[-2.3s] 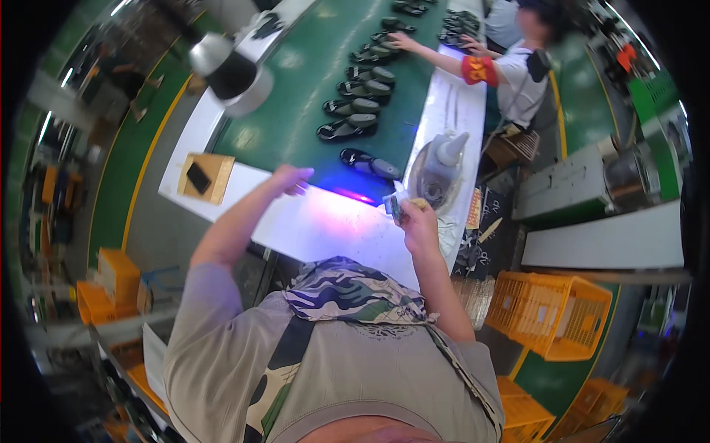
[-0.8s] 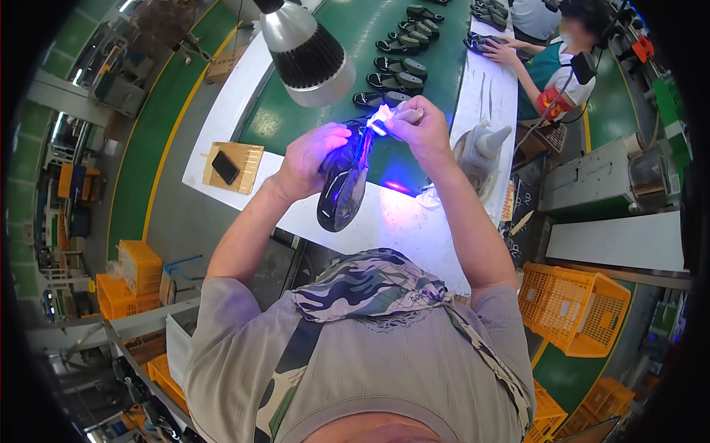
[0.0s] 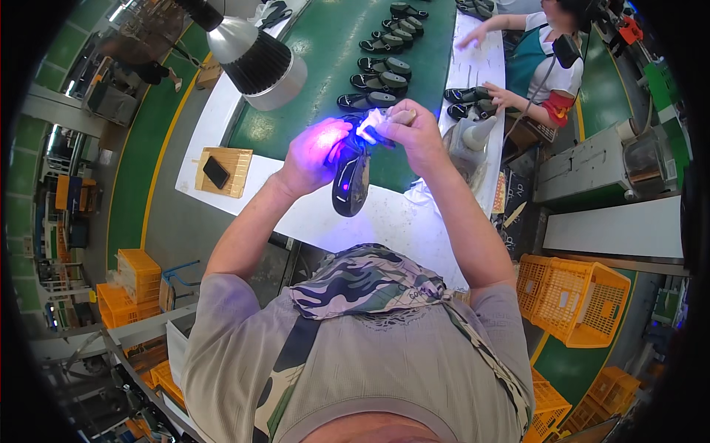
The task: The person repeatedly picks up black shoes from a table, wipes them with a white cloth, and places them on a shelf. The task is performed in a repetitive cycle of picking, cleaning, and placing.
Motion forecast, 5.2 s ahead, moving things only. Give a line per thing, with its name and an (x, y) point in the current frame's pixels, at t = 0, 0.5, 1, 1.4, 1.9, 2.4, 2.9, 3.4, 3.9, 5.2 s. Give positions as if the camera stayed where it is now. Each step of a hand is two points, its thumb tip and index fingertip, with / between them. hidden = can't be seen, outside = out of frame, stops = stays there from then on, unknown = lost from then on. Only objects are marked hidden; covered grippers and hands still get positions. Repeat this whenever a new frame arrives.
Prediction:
glossy black wedge shoe: (351, 177) (363, 164) (344, 185) (333, 190) (312, 193) (253, 224) (99, 307) hidden hidden hidden
small brush wrapped with white cloth: (376, 126) (387, 124) (368, 133) (356, 173) (365, 178) (341, 193) (269, 202) (255, 223) (260, 245) (367, 181)
left hand: (349, 153)/(347, 131) (353, 193)/(362, 160) (345, 204)/(361, 174) (333, 183)/(345, 167) (299, 188)/(311, 173) (294, 220)/(267, 200) (116, 273)/(108, 268) (70, 391)/(72, 389) unknown
right hand: (381, 127)/(391, 119) (393, 127)/(404, 119) (377, 140)/(389, 133) (366, 179)/(376, 168) (372, 181)/(381, 172) (344, 192)/(349, 183) (270, 198)/(271, 194) (253, 217)/(253, 212) (258, 237)/(259, 233) (375, 180)/(380, 182)

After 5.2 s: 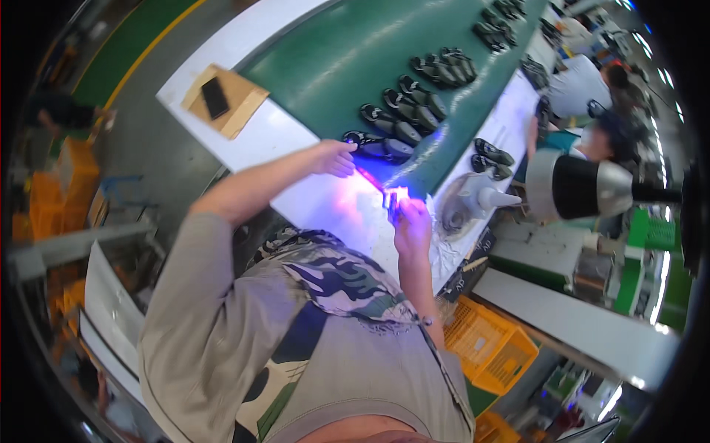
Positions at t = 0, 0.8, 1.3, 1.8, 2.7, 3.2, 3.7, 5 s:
glossy black wedge shoe: (379, 146) (390, 135) (360, 127) (363, 190) (394, 198) (391, 191) (373, 175) (132, 264)
small brush wrapped with white cloth: (395, 199) (430, 255) (434, 152) (423, 165) (456, 174) (420, 192) (429, 206) (281, 194)
left hand: (356, 145)/(352, 160) (384, 145)/(392, 144) (367, 157)/(381, 125) (382, 182)/(401, 163) (378, 228)/(401, 201) (382, 212)/(400, 189) (374, 183)/(382, 161) (134, 266)/(129, 258)
right hand: (403, 203)/(406, 207) (438, 258)/(441, 260) (440, 158)/(449, 162) (431, 171)/(439, 169) (462, 183)/(471, 185) (425, 200)/(436, 199) (431, 213)/(440, 211) (284, 188)/(289, 184)

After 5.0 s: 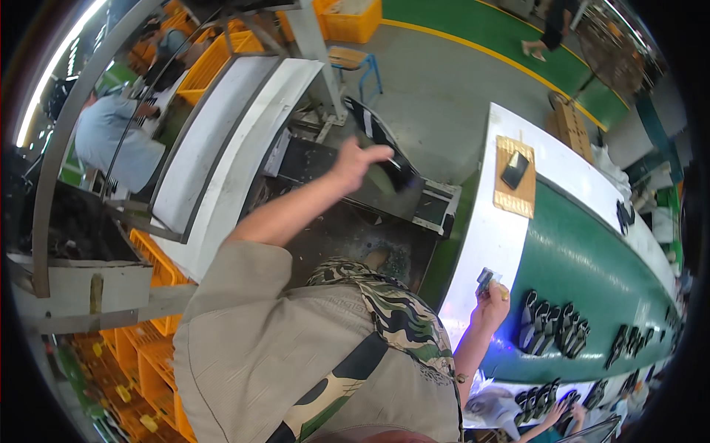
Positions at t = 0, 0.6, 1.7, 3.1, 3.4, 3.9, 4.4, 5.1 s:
glossy black wedge shoe: (383, 147) (179, 179) hidden hidden hidden hidden hidden hidden
glossy black wedge shoe: (528, 321) (528, 321) (528, 321) (527, 332) (536, 339) (522, 336) (521, 340) (518, 351)
small brush wrapped with white cloth: (487, 281) (465, 246) (461, 409) (503, 398) (514, 398) (551, 360) (547, 369) (556, 387)
left hand: (386, 153)/(383, 140) (186, 150)/(188, 154) (529, 309)/(514, 301) (535, 342)/(535, 341) (516, 362)/(537, 359) (536, 346)/(553, 349) (528, 348)/(549, 353) (514, 363)/(527, 361)
right hand: (494, 283)/(497, 285) (467, 249)/(473, 253) (463, 414)/(460, 416) (504, 403)/(499, 404) (512, 401)/(510, 407) (550, 365)/(550, 370) (545, 375)/(548, 376) (551, 393)/(550, 401)

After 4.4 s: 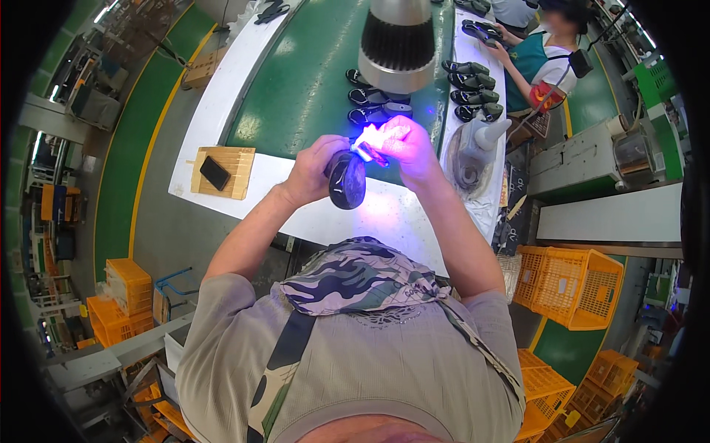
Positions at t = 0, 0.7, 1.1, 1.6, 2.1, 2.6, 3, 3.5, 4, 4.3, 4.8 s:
glossy black wedge shoe: (347, 177) (368, 169) (367, 170) (370, 162) (380, 163) (379, 166) (383, 165) (380, 158) (369, 151) (374, 152) (341, 173)
small brush wrapped with white cloth: (369, 142) (400, 115) (396, 134) (396, 144) (402, 138) (406, 144) (413, 152) (426, 157) (421, 153) (443, 161) (447, 178)
left hand: (349, 173)/(349, 144) (366, 191)/(377, 157) (364, 180)/(375, 157) (372, 157)/(383, 150) (377, 149)/(395, 151) (375, 144)/(395, 147) (378, 145)/(397, 144) (367, 142)/(385, 138) (359, 144)/(377, 133) (367, 150)/(380, 134) (333, 169)/(346, 159)
right hand: (379, 143)/(383, 135) (410, 120)/(423, 117) (400, 138)/(411, 130) (402, 148)/(409, 140) (408, 142)/(418, 136) (415, 147)/(422, 140) (421, 159)/(432, 151) (433, 162)/(443, 157) (426, 152)/(433, 151) (451, 159)/(456, 158) (451, 177)/(456, 175)

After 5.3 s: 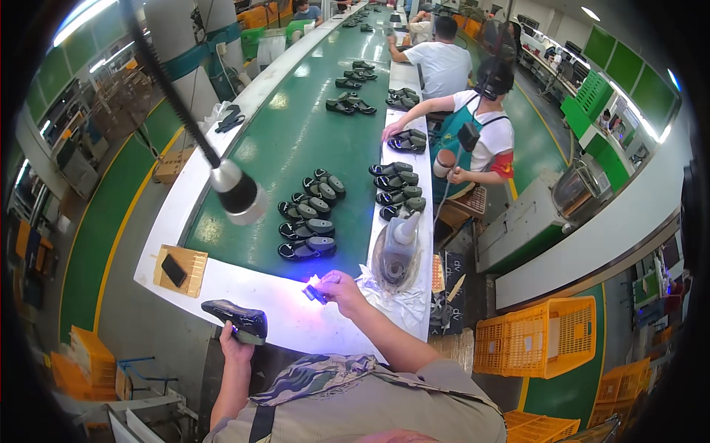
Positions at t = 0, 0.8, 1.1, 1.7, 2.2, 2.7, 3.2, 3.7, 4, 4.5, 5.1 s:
glossy black wedge shoe: (236, 320) (129, 419) outside hidden hidden hidden hidden hidden hidden hidden hidden
glossy black wedge shoe: (306, 249) (306, 249) (306, 249) (306, 249) (306, 249) (302, 256) (290, 244) (243, 265) (233, 279) (262, 274) (282, 271)
small brush wrapped with white cloth: (315, 290) (235, 317) (214, 342) (280, 312) (379, 314) (373, 328) (362, 295) (307, 238) (288, 237) (287, 246) (306, 219)
left hand: (228, 322)/(235, 310) (149, 401)/(145, 393) outside (152, 381)/(153, 379) (301, 244)/(310, 253) (320, 246)/(320, 248) (293, 261)/(300, 251) (272, 273)/(262, 243) (257, 269)/(245, 251) (278, 272)/(274, 247) (278, 295)/(292, 266)
right hand: (317, 284)/(322, 282) (235, 310)/(235, 308) (213, 333)/(215, 331) (280, 306)/(288, 306) (385, 309)/(389, 312) (382, 327)/(385, 331) (370, 291)/(373, 296) (313, 238)/(321, 236) (293, 237)/(299, 233) (294, 245)/(301, 238) (313, 223)/(322, 219)

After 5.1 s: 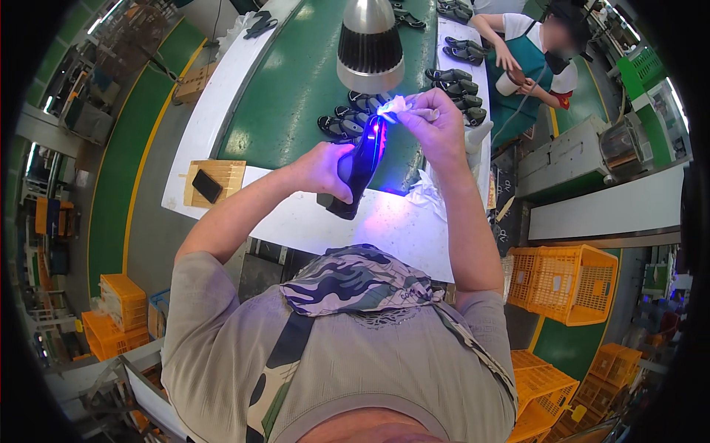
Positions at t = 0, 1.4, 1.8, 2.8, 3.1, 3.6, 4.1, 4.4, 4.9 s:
glossy black wedge shoe: (358, 168) (369, 173) (366, 171) (308, 206) (244, 254) (114, 420) (138, 433) (153, 440) hidden
small brush wrapped with white cloth: (393, 109) (390, 178) (399, 180) (382, 194) (333, 214) (271, 229) (300, 207) (367, 184) (435, 176)
left hand: (346, 199)/(361, 165) (358, 157)/(371, 160) (347, 155)/(365, 157) (326, 213)/(304, 189) (270, 246)/(243, 230) (107, 392)/(109, 394) (125, 392)/(119, 396) (196, 252)/(178, 246) (299, 173)/(291, 182)
right hand: (401, 114)/(412, 109) (399, 184)/(411, 177) (408, 184)/(421, 180) (386, 191)/(390, 186) (338, 210)/(343, 201) (276, 218)/(278, 213) (302, 201)/(307, 196) (375, 177)/(376, 177) (444, 172)/(446, 171)

